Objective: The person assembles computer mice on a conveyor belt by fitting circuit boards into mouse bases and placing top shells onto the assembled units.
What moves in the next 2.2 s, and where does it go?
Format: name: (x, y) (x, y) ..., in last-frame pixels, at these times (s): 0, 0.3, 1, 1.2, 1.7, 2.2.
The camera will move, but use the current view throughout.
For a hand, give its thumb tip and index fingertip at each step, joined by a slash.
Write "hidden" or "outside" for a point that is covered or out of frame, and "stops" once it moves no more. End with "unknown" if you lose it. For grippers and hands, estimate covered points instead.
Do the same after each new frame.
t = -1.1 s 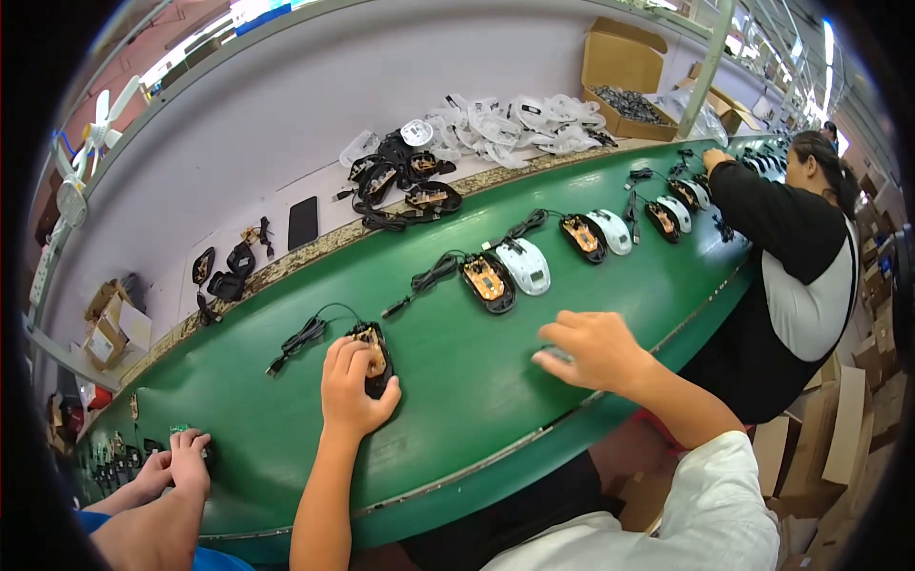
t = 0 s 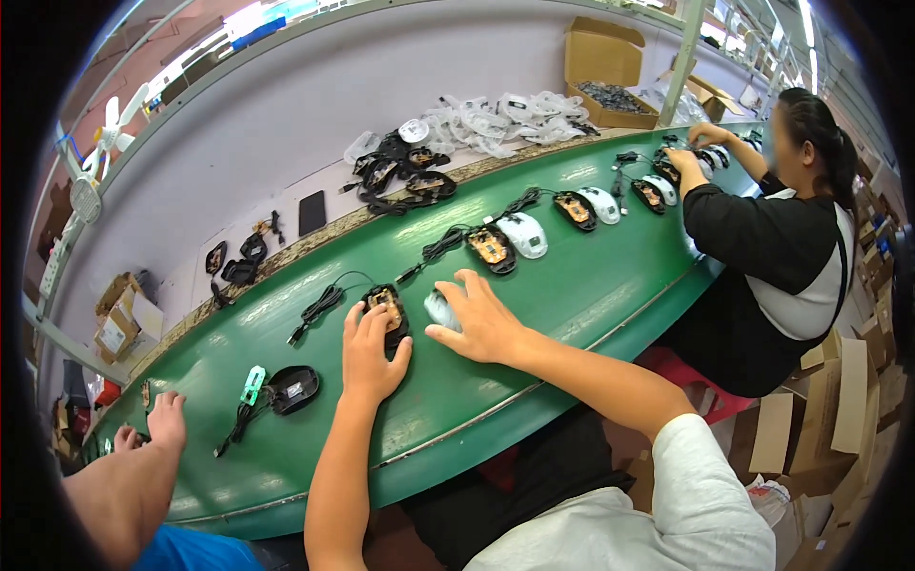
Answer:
black mouse base with orange circuit board: (386, 318) (386, 317) (382, 298) stops
white mouse top shell: (445, 310) (437, 307) (415, 281) stops
empty black mouse base: (292, 388) (292, 388) (292, 388) (305, 381) (369, 406) (379, 404)
green circuit board with cable: (253, 384) (253, 384) (253, 384) (253, 384) (307, 393) (314, 395)
left hand: (403, 341)/(391, 315) (408, 338)/(397, 313) (405, 332)/(383, 303) (339, 384)/(313, 351) (395, 421)/(372, 387) (318, 407)/(299, 383)
right hand: (439, 324)/(440, 279) (450, 337)/(441, 298) (431, 298)/(426, 259) (437, 299)/(428, 261) (399, 341)/(381, 328) (335, 380)/(333, 373)

